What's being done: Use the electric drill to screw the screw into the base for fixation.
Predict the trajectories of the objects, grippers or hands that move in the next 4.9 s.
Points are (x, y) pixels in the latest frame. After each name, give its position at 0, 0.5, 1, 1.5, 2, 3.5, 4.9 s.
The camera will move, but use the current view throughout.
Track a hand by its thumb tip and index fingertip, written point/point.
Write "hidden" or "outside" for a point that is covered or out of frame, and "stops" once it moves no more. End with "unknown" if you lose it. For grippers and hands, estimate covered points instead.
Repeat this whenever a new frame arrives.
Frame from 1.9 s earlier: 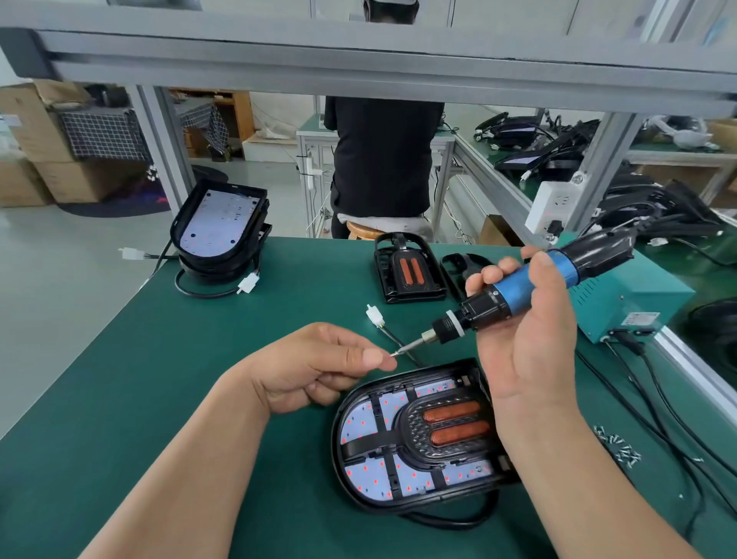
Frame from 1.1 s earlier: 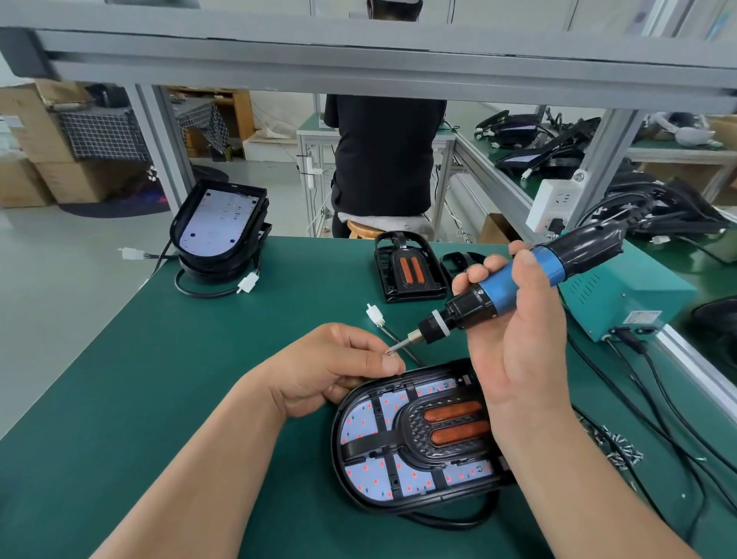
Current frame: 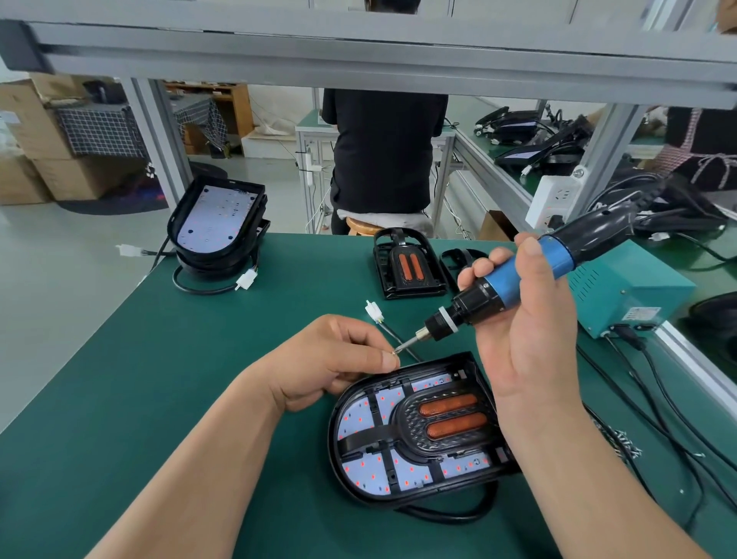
blue and black electric screwdriver: (527, 272) (527, 274) (495, 278) (477, 282) (473, 280) (477, 291) (528, 288)
left hand: (393, 365)/(389, 369) (387, 364)/(392, 370) (370, 386)/(380, 384) (371, 385)/(383, 381) (371, 386)/(382, 385) (374, 386)/(387, 384) (351, 309)/(362, 305)
right hand: (516, 244)/(514, 246) (525, 245)/(517, 247) (472, 260)/(473, 245) (446, 271)/(450, 252) (436, 277)/(438, 250) (433, 302)/(429, 256) (520, 262)/(520, 250)

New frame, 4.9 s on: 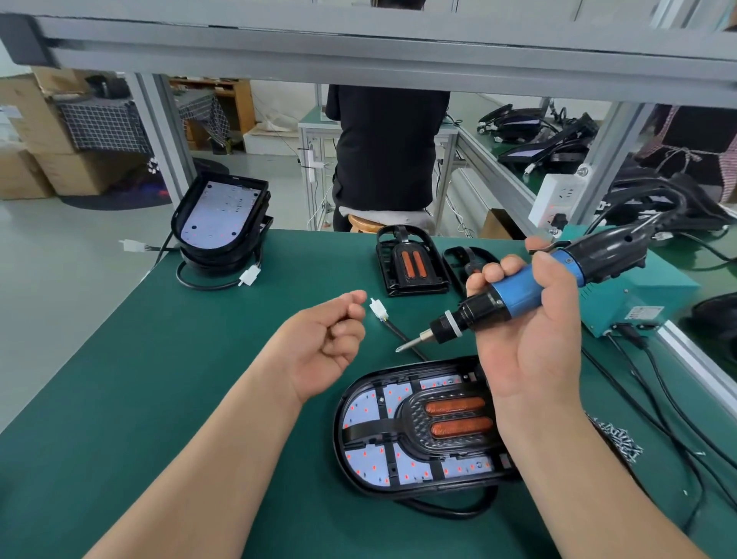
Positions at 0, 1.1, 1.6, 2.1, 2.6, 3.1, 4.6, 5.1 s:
blue and black electric screwdriver: (532, 286) (531, 285) (535, 285) (535, 282) (529, 277) (528, 282) (500, 290) (470, 303)
left hand: (354, 306)/(365, 302) (375, 316)/(393, 324) (375, 334)/(391, 330) (386, 345)/(402, 338) (387, 352)/(400, 344) (390, 341)/(398, 335) (391, 375)/(390, 376) (394, 375)/(387, 382)
right hand: (524, 260)/(524, 248) (522, 258)/(523, 250) (527, 257)/(529, 250) (532, 254)/(531, 247) (525, 246)/(520, 250) (537, 251)/(518, 259) (474, 279)/(453, 261) (435, 301)/(414, 279)

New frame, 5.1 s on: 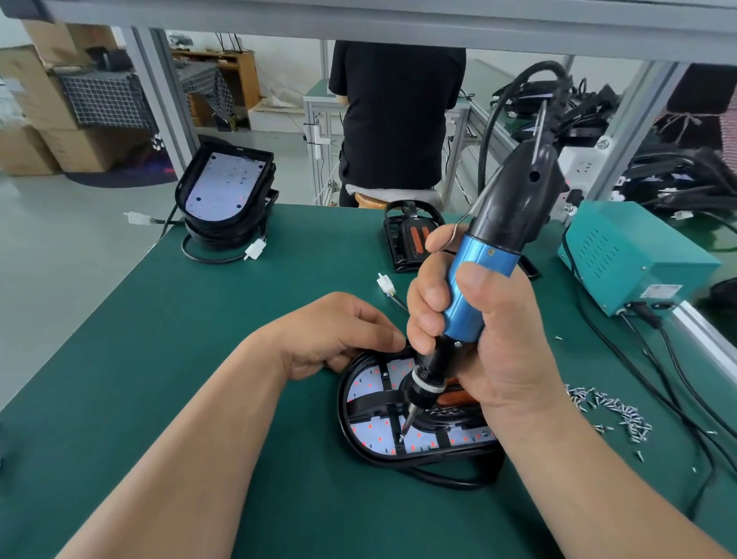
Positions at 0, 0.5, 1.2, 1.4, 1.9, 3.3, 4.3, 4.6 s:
blue and black electric screwdriver: (484, 272) (473, 280) (487, 277) (497, 281) (554, 268) (549, 262) (543, 256) (544, 258)
left hand: (401, 348)/(394, 355) (398, 351)/(385, 356) (406, 347)/(392, 357) (409, 336)/(381, 355) (377, 317)/(394, 320) (396, 323)/(406, 313) (395, 314)/(396, 300) (397, 314)/(399, 298)
right hand: (447, 269)/(425, 247) (429, 292)/(400, 264) (441, 283)/(412, 253) (462, 285)/(425, 248) (549, 237)/(537, 228) (558, 223)/(549, 231) (531, 230)/(531, 234) (521, 239)/(535, 233)

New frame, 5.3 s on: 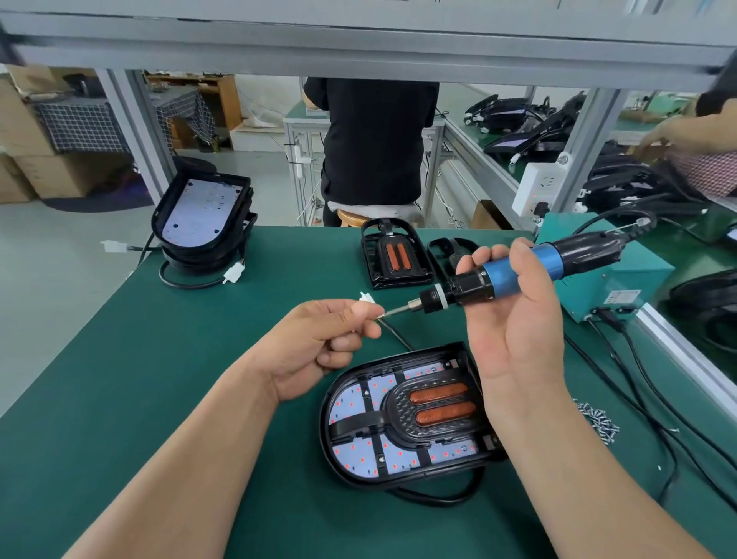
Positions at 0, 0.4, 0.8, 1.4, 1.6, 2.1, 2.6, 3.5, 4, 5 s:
blue and black electric screwdriver: (516, 271) (566, 262) (627, 273) (632, 296) (627, 299) (622, 305) (615, 303) outside (621, 323) (618, 348)
left hand: (368, 312)/(380, 320) (389, 358)/(384, 367) (388, 363)/(387, 366) (389, 354)/(382, 359) (390, 352)/(383, 358) (390, 354)/(383, 359) (393, 354)/(382, 359) (393, 352)/(385, 360) (393, 353)/(385, 359) (395, 358)/(385, 358)
right hand: (505, 248)/(510, 248) (548, 234)/(550, 232) (598, 250)/(591, 239) (581, 289)/(582, 264) (573, 290)/(577, 264) (558, 304)/(561, 268) (537, 315)/(558, 291) outside/(701, 250) (595, 339)/(618, 333) (456, 363)/(468, 365)

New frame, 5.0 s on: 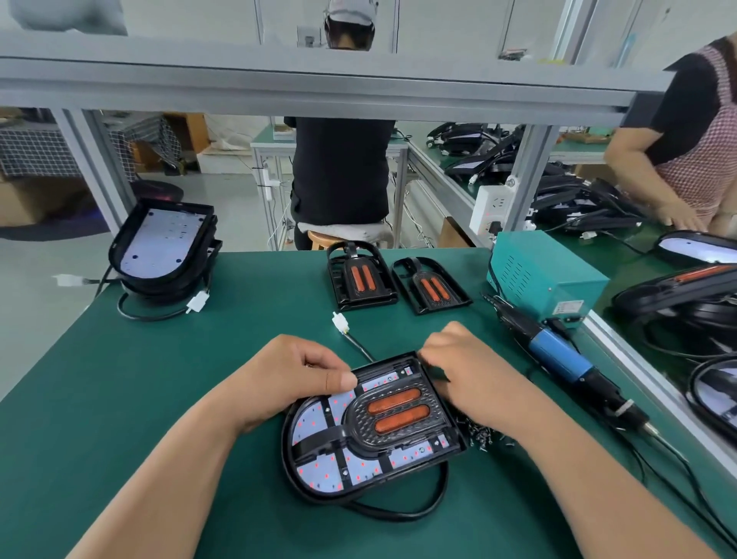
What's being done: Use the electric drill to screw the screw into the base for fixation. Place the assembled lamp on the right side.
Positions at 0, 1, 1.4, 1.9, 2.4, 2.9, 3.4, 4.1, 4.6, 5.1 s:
black lamp assembly with orange strips: (371, 426) (350, 438) (351, 432) (364, 390) (364, 349) (468, 278) outside outside outside outside
left hand: (357, 381)/(350, 381) (359, 380)/(359, 365) (350, 381)/(343, 389) (348, 357)/(302, 377) (328, 327)/(291, 358) (283, 290)/(307, 328) (296, 304)/(308, 342) stops
right hand: (420, 380)/(431, 382) (404, 385)/(383, 385) (394, 375)/(380, 373) (400, 339)/(382, 341) (392, 328)/(383, 324) (495, 291)/(479, 257) outside outside outside unknown

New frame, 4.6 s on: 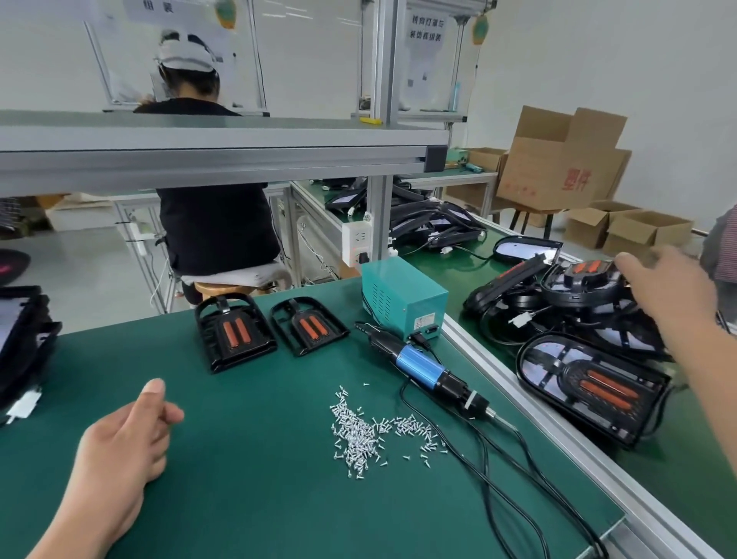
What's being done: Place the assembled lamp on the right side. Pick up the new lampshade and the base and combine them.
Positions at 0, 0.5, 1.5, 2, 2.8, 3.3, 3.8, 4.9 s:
black lamp assembly with orange strips: (590, 284) (530, 298) hidden hidden hidden hidden hidden hidden
black lamp base with white LED board: (14, 326) (14, 326) (14, 326) (14, 326) outside outside (127, 297) (234, 451)
left hand: (148, 379)/(174, 414) (148, 380)/(171, 414) (95, 410)/(93, 404) (42, 415)/(48, 415) (50, 413)/(53, 415) (54, 410)/(66, 408) (38, 412)/(75, 394) (157, 462)/(106, 502)

